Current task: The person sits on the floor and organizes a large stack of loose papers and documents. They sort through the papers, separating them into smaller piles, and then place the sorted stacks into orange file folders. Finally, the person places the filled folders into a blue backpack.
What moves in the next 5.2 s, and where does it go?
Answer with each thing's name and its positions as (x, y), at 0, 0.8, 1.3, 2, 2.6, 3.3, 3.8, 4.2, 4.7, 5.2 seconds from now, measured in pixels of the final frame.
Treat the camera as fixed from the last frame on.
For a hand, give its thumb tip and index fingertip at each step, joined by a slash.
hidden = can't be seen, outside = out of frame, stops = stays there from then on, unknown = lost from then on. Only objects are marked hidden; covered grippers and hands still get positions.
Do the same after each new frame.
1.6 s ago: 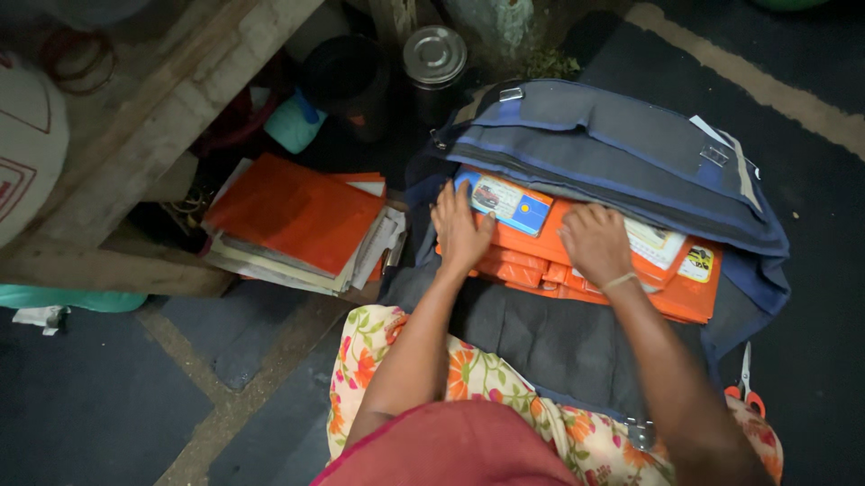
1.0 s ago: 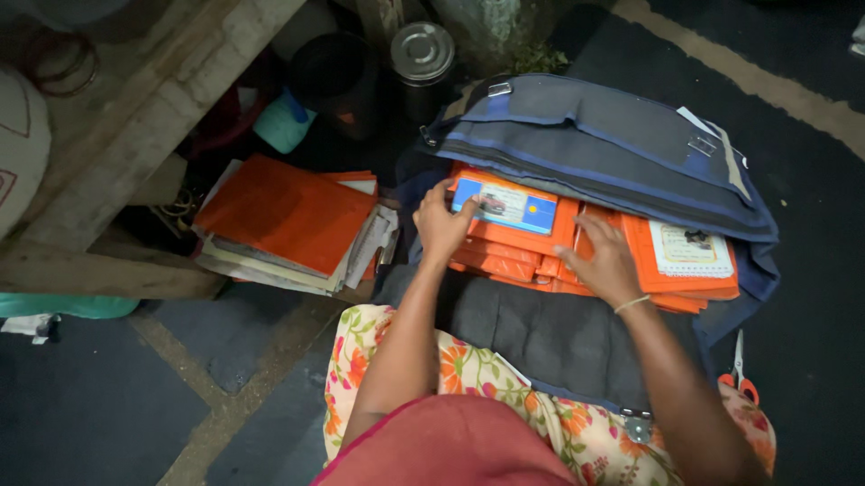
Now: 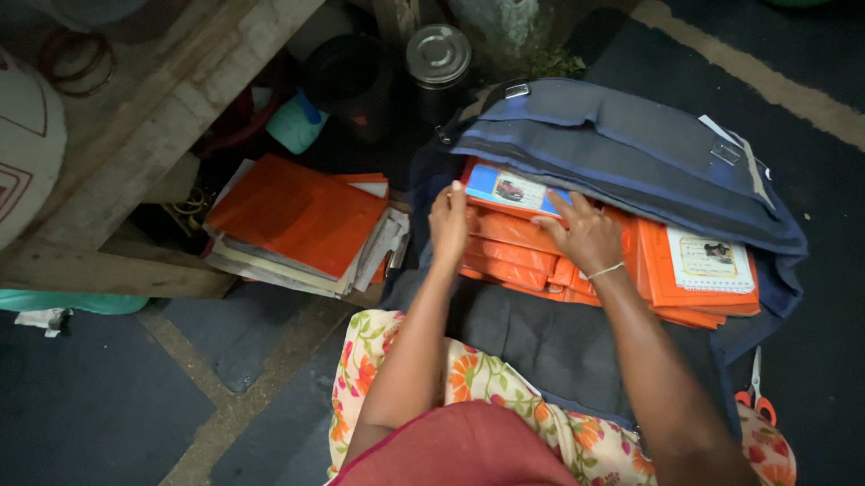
blue and red Good Shepherd book: (519, 190) (517, 184) (520, 161) (514, 190) (514, 199) (508, 216) (506, 214) (509, 206) (510, 205) (508, 186)
stack of orange folders: (518, 217) (513, 213) (519, 188) (522, 221) (519, 229) (519, 253) (512, 253) (515, 244) (519, 242) (522, 219)
left hand: (458, 182)/(450, 185) (437, 184)/(447, 180) (454, 180)/(471, 189) (479, 195)/(481, 186) (473, 202)/(457, 195) (454, 222)/(443, 211) (456, 220)/(438, 214) (453, 214)/(456, 213) (460, 234)/(442, 238) (440, 230)/(475, 225)
right hand: (534, 225)/(550, 194) (559, 228)/(550, 193) (547, 198)/(556, 168) (590, 226)/(608, 215) (556, 207)/(576, 194) (545, 240)/(590, 235) (515, 282)/(536, 232) (519, 283)/(524, 221) (531, 278)/(531, 223) (527, 249)/(534, 207)

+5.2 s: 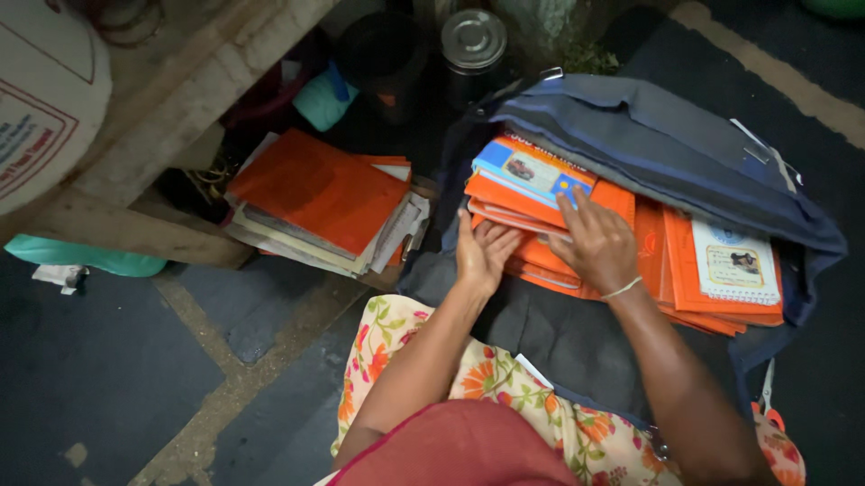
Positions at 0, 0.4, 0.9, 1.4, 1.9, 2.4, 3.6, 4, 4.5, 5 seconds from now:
left hand: (461, 212)/(495, 211) (465, 195)/(498, 194) (470, 191)/(503, 193) (476, 191)/(491, 189) (476, 190)/(487, 187) (476, 189)/(489, 187) (482, 187)/(492, 186) stops
right hand: (549, 235)/(561, 193) (543, 271)/(545, 262) (554, 279)/(570, 241) (553, 251)/(554, 243) (541, 254)/(536, 235) (568, 258)/(576, 256) (551, 266)/(564, 234) (559, 250)/(573, 238) (557, 257)/(571, 244) (572, 246)/(569, 227)

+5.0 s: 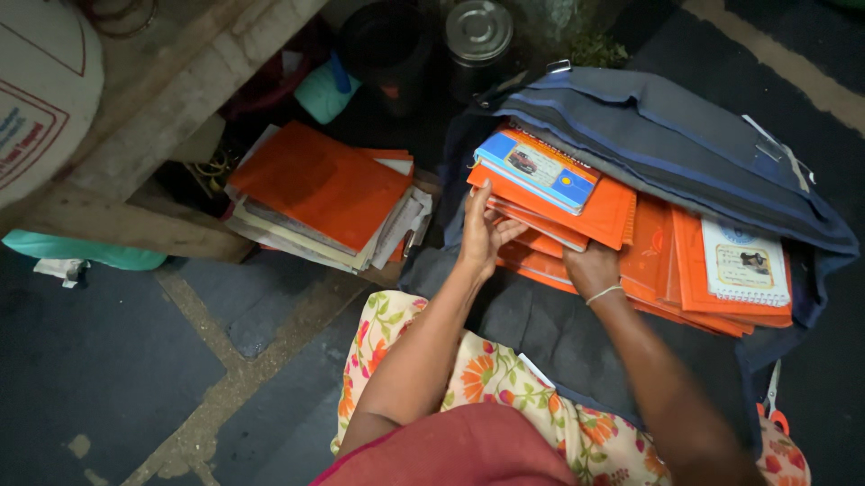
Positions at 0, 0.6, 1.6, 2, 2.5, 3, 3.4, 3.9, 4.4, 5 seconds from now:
blue and red Good Shepherd book: (535, 169) (534, 173) (524, 186) stops
stack of orange folders: (550, 209) (548, 215) (538, 232) (540, 236) (547, 239) (542, 238) stops
white spiral notebook: (746, 263) (746, 263) (746, 263) (761, 267) (758, 269) (721, 261) (729, 250) (733, 255) (733, 255) (721, 257)
stack of orange folders: (708, 282) (708, 282) (708, 282) (698, 279) (703, 279) (681, 274) (687, 268) (685, 275) (689, 275) (674, 274)
left hand: (484, 185)/(494, 182) (485, 186)/(491, 188) (500, 209)/(493, 209) (529, 235)/(471, 212) (581, 253)/(542, 178) (571, 267)/(539, 179) (563, 274)/(538, 176) stops
right hand: (575, 245)/(572, 225) (574, 262)/(566, 251) (643, 299)/(653, 264) (680, 314)/(712, 254) (667, 318)/(706, 245) (626, 303)/(671, 232) (641, 289)/(673, 229) (595, 285)/(620, 226) (603, 284)/(627, 241) (725, 242)/(747, 238)

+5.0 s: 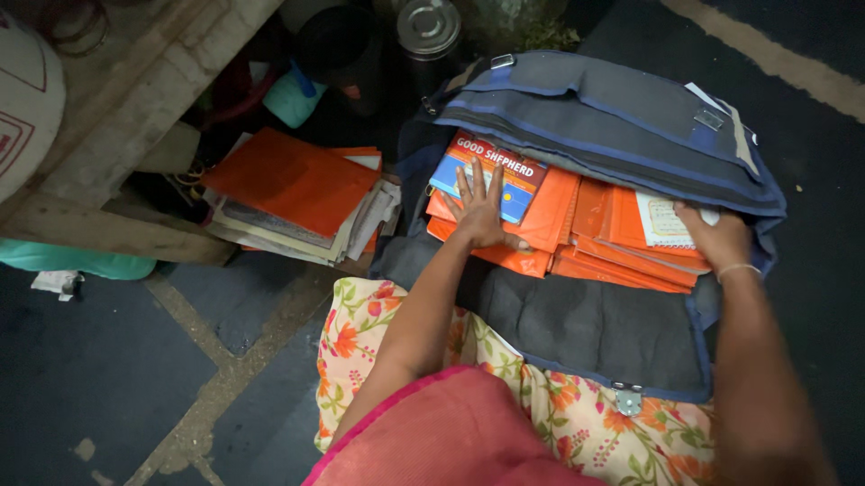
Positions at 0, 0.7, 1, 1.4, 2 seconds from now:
blue and red Good Shepherd book: (488, 177) (486, 176) (489, 178) (489, 175) (509, 188)
white spiral notebook: (676, 223) (639, 215) (652, 219) stops
left hand: (526, 254)/(496, 163) (524, 254)/(495, 164) (527, 251)/(499, 166) (431, 180)/(422, 166) (457, 180)/(456, 185)
right hand: (677, 208)/(700, 203) (673, 200)/(694, 196) (592, 207)/(597, 207) (546, 206)/(567, 169) (561, 200)/(566, 174)

